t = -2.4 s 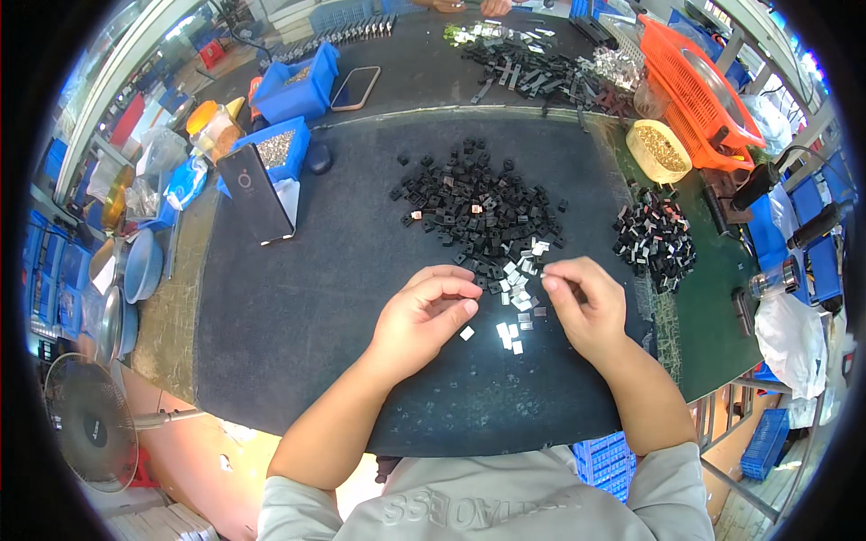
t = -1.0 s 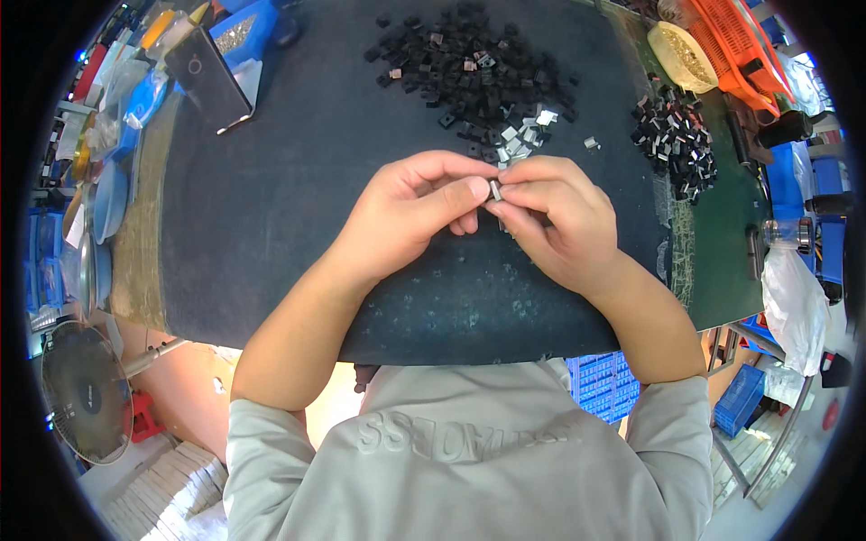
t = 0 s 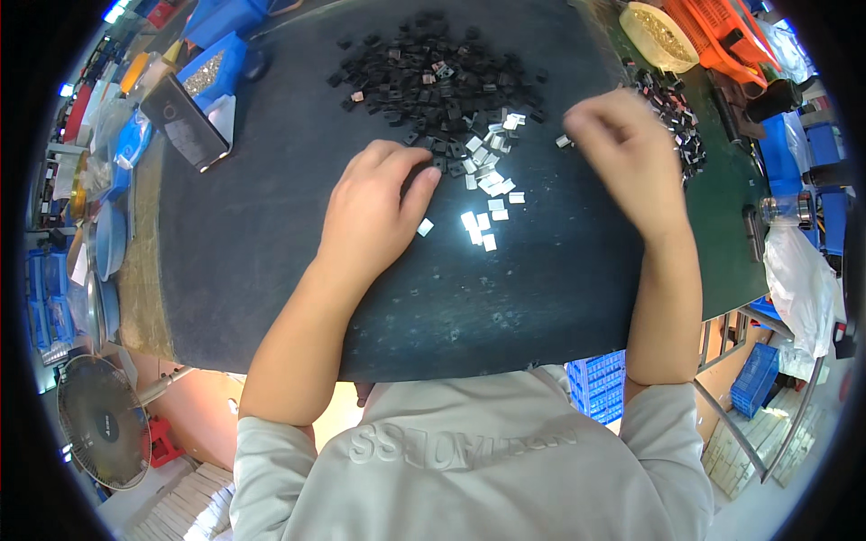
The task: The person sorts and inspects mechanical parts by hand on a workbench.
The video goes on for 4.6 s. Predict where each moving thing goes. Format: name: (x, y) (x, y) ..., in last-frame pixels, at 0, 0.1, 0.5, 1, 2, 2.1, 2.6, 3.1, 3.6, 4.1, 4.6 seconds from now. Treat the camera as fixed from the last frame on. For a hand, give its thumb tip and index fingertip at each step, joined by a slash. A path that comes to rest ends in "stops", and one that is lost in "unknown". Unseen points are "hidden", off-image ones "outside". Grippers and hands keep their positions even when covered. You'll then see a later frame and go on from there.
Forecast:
black plastic buckle piece: (424, 168) (422, 176) (420, 178) (423, 171) (447, 198) (445, 198) (455, 224) (452, 215) hidden hidden hidden
small silver metal clip: hidden hidden hidden (491, 203) (458, 209) (457, 203) (461, 224) (460, 215) hidden hidden hidden
black plastic buckle piece: hidden hidden hidden hidden hidden hidden hidden hidden hidden (410, 161) (437, 189)
left hand: (430, 173)/(424, 157) (420, 188)/(418, 169) (420, 189)/(417, 167) (415, 177)/(424, 151) (434, 200)/(450, 183) (431, 200)/(448, 183) (442, 223)/(449, 160) (441, 215)/(445, 160) (417, 162)/(410, 129) (407, 173)/(400, 146) (431, 198)/(438, 170)
right hand: (578, 122)/(580, 118) (528, 166)/(530, 162) (501, 190)/(498, 182) (486, 223)/(471, 194) (460, 226)/(475, 217) (459, 220)/(474, 212) (456, 246)/(458, 224) (455, 237)/(454, 208) (619, 103)/(623, 91) (505, 212)/(491, 197) (490, 204)/(481, 188)

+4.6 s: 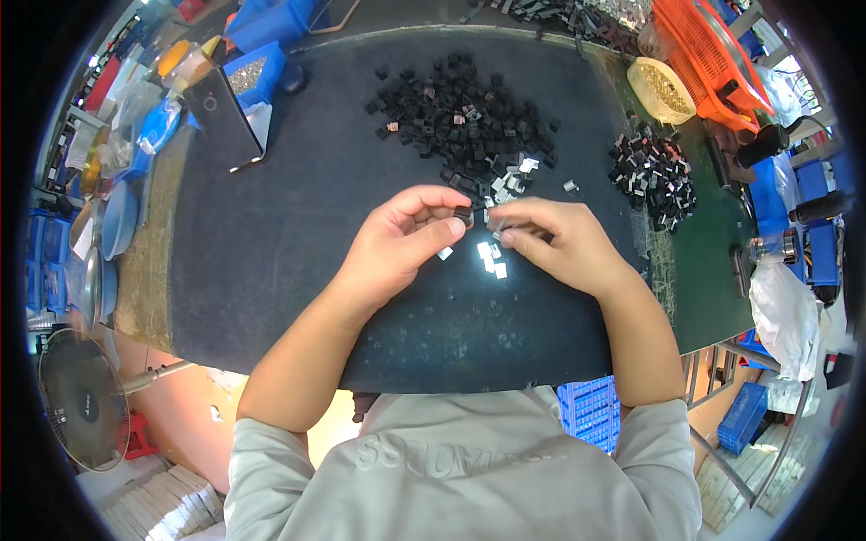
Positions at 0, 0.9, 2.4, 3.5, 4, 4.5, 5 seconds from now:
black plastic buckle piece: (463, 216) (473, 239) hidden hidden hidden hidden hidden
small silver metal clip: (494, 225) (481, 240) hidden hidden hidden hidden hidden
black plastic buckle piece: hidden hidden hidden (446, 215) (471, 217) stops
left hand: (458, 224)/(465, 201) (466, 237)/(478, 217) (460, 211)/(459, 200) (438, 226)/(447, 204) (460, 222)/(465, 209) stops
right hand: (506, 235)/(499, 220) (483, 257)/(487, 232) (512, 213)/(511, 204) (510, 212)/(508, 198) (501, 227)/(505, 209) (487, 238)/(492, 225) (490, 232)/(495, 219)

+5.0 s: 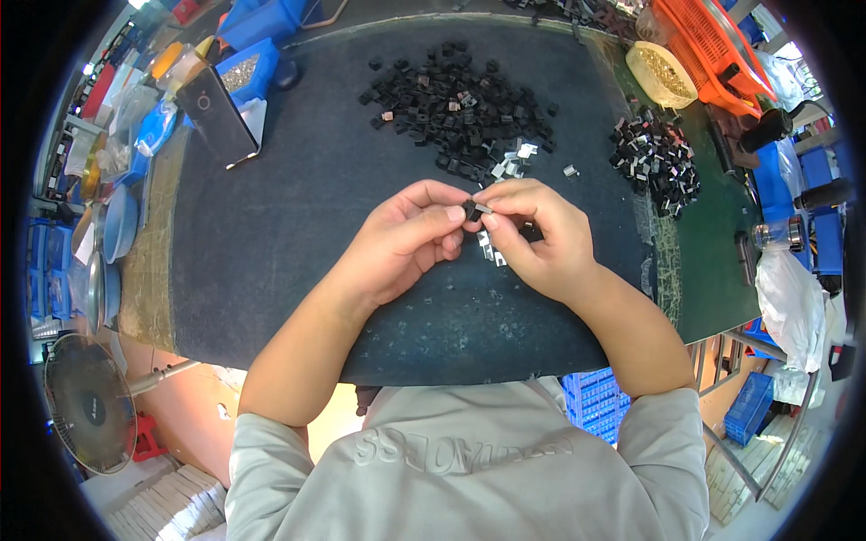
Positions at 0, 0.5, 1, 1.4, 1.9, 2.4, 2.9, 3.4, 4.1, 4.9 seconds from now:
black plastic buckle piece: (470, 210) (470, 209) (470, 227) (451, 261) (461, 245) (472, 227) (507, 187) hidden hidden hidden
small silver metal clip: (483, 208) (480, 209) (468, 239) (459, 259) (468, 244) (477, 227) (510, 187) hidden hidden hidden
left hand: (453, 209)/(465, 199) (457, 209)/(466, 198) (459, 214)/(468, 184) (418, 177)/(424, 160) (462, 216)/(464, 193) (467, 225)/(474, 189) (462, 224)/(471, 190) (471, 218)/(472, 194) (455, 213)/(463, 196) (452, 201)/(461, 187)
right hand: (487, 220)/(492, 206) (486, 218)/(489, 207) (478, 239)/(472, 217) (482, 257)/(476, 236) (481, 239)/(479, 212) (476, 245)/(475, 211) (513, 201)/(513, 177) (527, 202)/(525, 192) (513, 217)/(511, 196) (499, 217)/(488, 199)

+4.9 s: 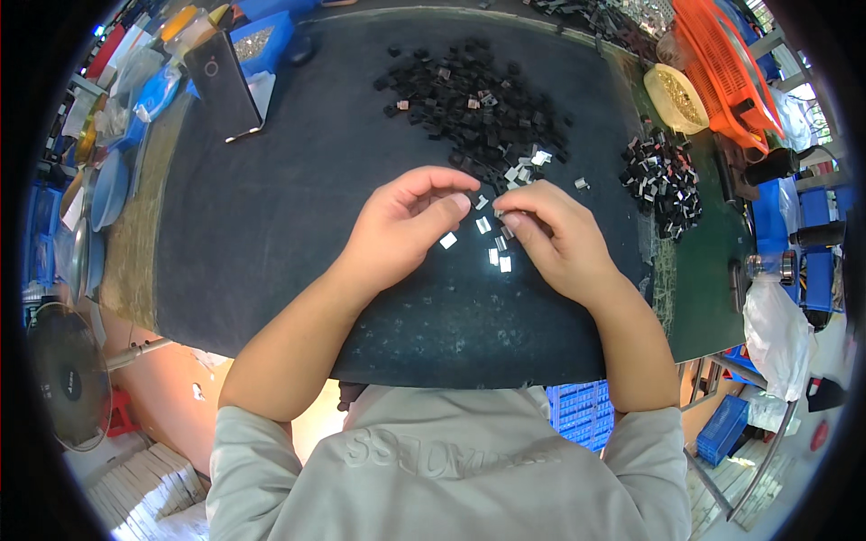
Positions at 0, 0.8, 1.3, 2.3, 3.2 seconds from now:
black plastic buckle piece: (467, 195) (486, 216) (482, 210) (474, 243) hidden
small silver metal clip: (499, 214) (494, 216) (494, 218) (479, 244) hidden
left hand: (464, 201)/(474, 187) (478, 214)/(482, 201) (471, 204)/(474, 197) (471, 238)/(477, 197) (437, 193)/(441, 167)
right hand: (509, 223)/(499, 203) (503, 228)/(497, 207) (497, 235)/(501, 215) (480, 263)/(481, 238) (657, 172)/(667, 172)

